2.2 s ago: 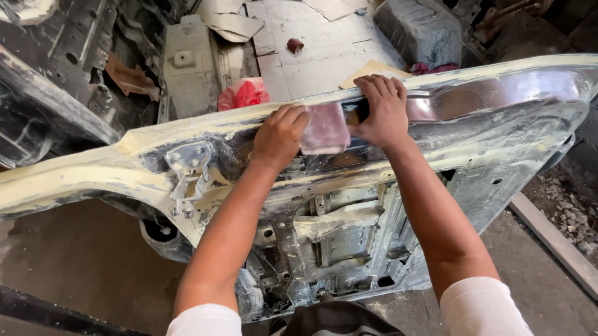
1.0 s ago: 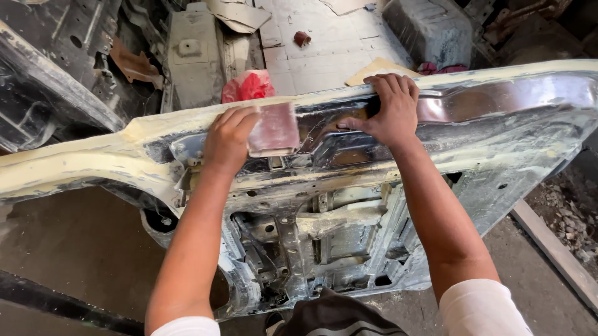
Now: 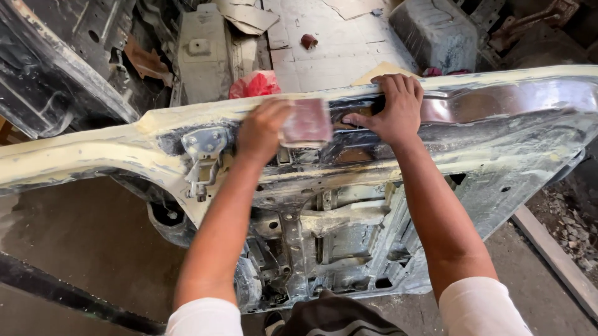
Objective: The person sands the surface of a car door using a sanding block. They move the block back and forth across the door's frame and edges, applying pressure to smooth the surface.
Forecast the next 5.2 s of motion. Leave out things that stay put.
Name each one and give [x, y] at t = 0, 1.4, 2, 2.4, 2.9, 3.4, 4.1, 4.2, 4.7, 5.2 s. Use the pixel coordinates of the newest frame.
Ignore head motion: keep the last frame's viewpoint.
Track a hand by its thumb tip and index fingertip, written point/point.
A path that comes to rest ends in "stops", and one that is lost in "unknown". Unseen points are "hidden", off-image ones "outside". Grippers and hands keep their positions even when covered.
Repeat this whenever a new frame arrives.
folded maroon sandpaper: [306, 122] [312, 201] [308, 197] stops
left hand: [280, 115]/[292, 112] [292, 198]/[297, 185] [288, 194]/[293, 182] stops
right hand: [345, 121]/[378, 84] [332, 190]/[331, 170] [320, 199]/[320, 170] [323, 200]/[320, 170] [317, 199]/[319, 170] [316, 199]/[319, 170] [317, 198]/[318, 171] stops

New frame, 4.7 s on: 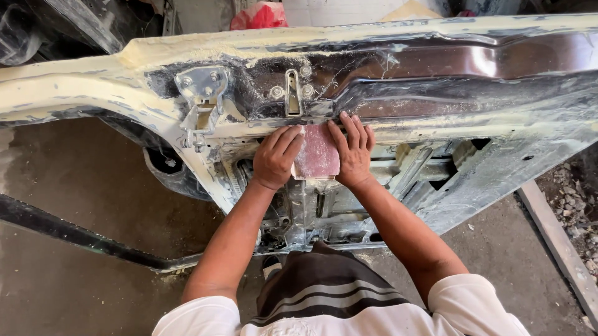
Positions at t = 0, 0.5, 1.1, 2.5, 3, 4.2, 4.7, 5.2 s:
folded maroon sandpaper: [316, 152] [315, 150] [314, 149] [309, 82] [309, 86] [309, 85] [314, 74] [330, 76]
left hand: [296, 145]/[301, 133] [295, 145]/[299, 132] [293, 144]/[299, 131] [280, 81]/[296, 62] [279, 86]/[295, 66] [283, 83]/[296, 65] [287, 62]/[302, 56] [300, 59]/[313, 57]
right hand: [326, 149]/[332, 121] [326, 147]/[331, 120] [325, 149]/[330, 119] [328, 92]/[325, 47] [337, 99]/[323, 51] [336, 96]/[325, 52] [366, 46]/[369, 17] [367, 35]/[362, 26]

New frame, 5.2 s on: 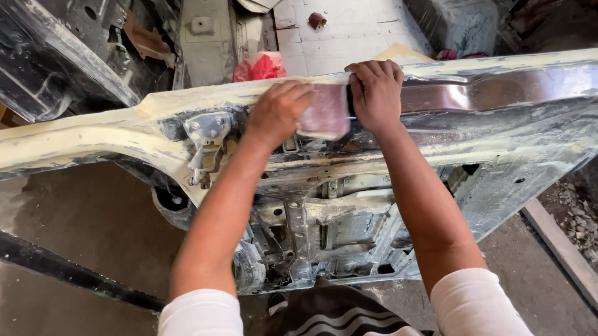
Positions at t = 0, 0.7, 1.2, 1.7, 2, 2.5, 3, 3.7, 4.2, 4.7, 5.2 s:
folded maroon sandpaper: [324, 111] [328, 105] [320, 108] [287, 109] [330, 107] [353, 102] [395, 96] [327, 108] [376, 120] [367, 106] [350, 115]
left hand: [297, 98]/[308, 96] [296, 97]/[311, 92] [290, 99]/[304, 92] [269, 103]/[281, 91] [303, 97]/[315, 92] [336, 94]/[344, 86] [359, 90]/[372, 82] [311, 100]/[323, 91] [355, 108]/[371, 98] [359, 129]/[353, 90] [315, 115]/[322, 101]
right hand: [354, 75]/[349, 68] [351, 73]/[346, 69] [352, 73]/[346, 69] [355, 73]/[345, 68] [367, 71]/[360, 65] [417, 61]/[415, 59] [421, 71]/[412, 56] [421, 72]/[410, 55] [397, 130]/[397, 71] [378, 134]/[384, 78] [409, 100]/[422, 56]

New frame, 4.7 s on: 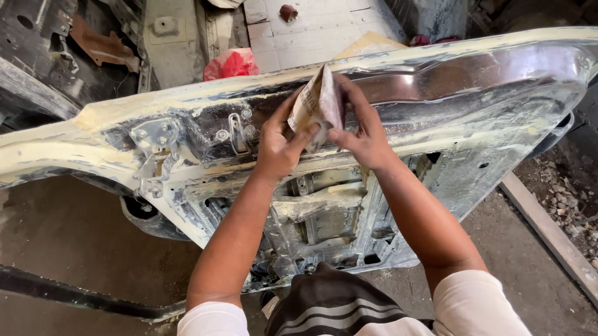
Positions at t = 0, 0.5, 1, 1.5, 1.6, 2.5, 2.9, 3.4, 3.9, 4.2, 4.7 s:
folded maroon sandpaper: [318, 106] [305, 116] [313, 128] [320, 123] [348, 140] [357, 106] [309, 51] [299, 50] [300, 56] [282, 57] [279, 62]
left hand: [311, 130]/[304, 91] [269, 118]/[276, 103] [289, 123]/[282, 92] [317, 138]/[272, 87] [310, 157]/[317, 121] [336, 111]/[312, 76] [305, 74]/[298, 57] [293, 74]/[285, 63] [296, 75]/[281, 65] [288, 79]/[274, 68] [285, 79]/[274, 69]
right hand: [329, 134]/[334, 76] [362, 97]/[368, 52] [331, 119]/[329, 107] [348, 119]/[349, 109] [353, 120]/[354, 111] [368, 122]/[358, 109] [323, 63]/[321, 53] [322, 75]/[336, 60] [330, 86]/[353, 61] stops

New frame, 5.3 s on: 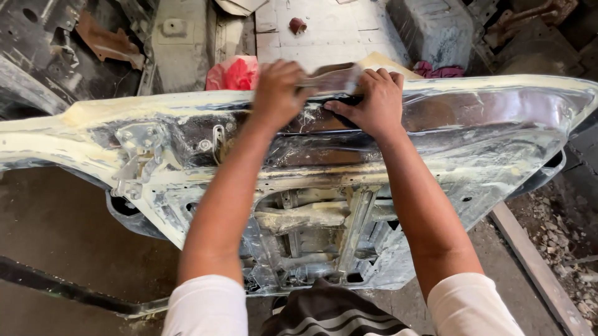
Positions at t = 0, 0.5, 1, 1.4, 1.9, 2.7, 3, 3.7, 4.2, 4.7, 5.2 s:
folded maroon sandpaper: [332, 78] [341, 78] [335, 77] [326, 73] [356, 72] [339, 75] [320, 71] [272, 74] [269, 71] [273, 74] [293, 73]
left hand: [311, 92]/[298, 83] [318, 91]/[305, 86] [314, 91]/[300, 81] [310, 92]/[298, 82] [334, 87]/[323, 80] [328, 90]/[318, 80] [319, 90]/[306, 78] [274, 90]/[263, 78] [272, 89]/[263, 74] [274, 91]/[267, 79] [293, 91]/[282, 80]
right hand: [327, 107]/[352, 89] [328, 107]/[353, 87] [328, 107]/[356, 86] [329, 107]/[356, 83] [351, 103]/[381, 72] [377, 106]/[408, 77] [377, 106]/[408, 74] [378, 103]/[413, 72] [380, 102]/[416, 76] [380, 104]/[415, 78] [378, 102]/[410, 77]

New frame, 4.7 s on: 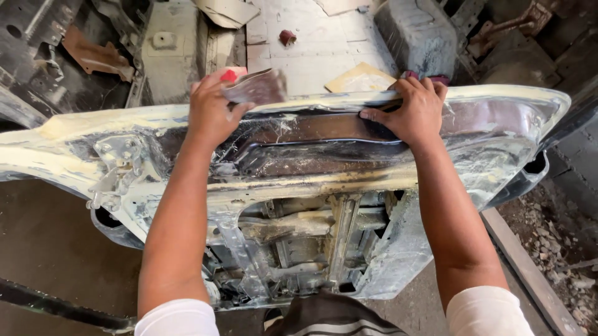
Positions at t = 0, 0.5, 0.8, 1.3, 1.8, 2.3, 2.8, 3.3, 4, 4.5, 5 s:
folded maroon sandpaper: [256, 88] [276, 87] [353, 90] [349, 85] [369, 84] [349, 89] [339, 88] [357, 53] [384, 78] [389, 92] [345, 81]
left hand: [258, 105]/[251, 93] [276, 104]/[266, 93] [325, 99]/[318, 90] [326, 99]/[319, 87] [347, 100]/[338, 90] [341, 102]/[329, 92] [332, 104]/[323, 94] [356, 90]/[348, 81] [301, 88]/[290, 91] [303, 90]/[289, 98] [308, 91]/[292, 98]
right hand: [362, 117]/[395, 91] [360, 114]/[390, 90] [340, 114]/[366, 90] [339, 116]/[364, 90] [374, 118]/[406, 88] [375, 118]/[406, 88] [373, 120]/[406, 90] [381, 105]/[404, 65] [372, 93]/[377, 74] [377, 95]/[384, 84] [347, 95]/[354, 78]

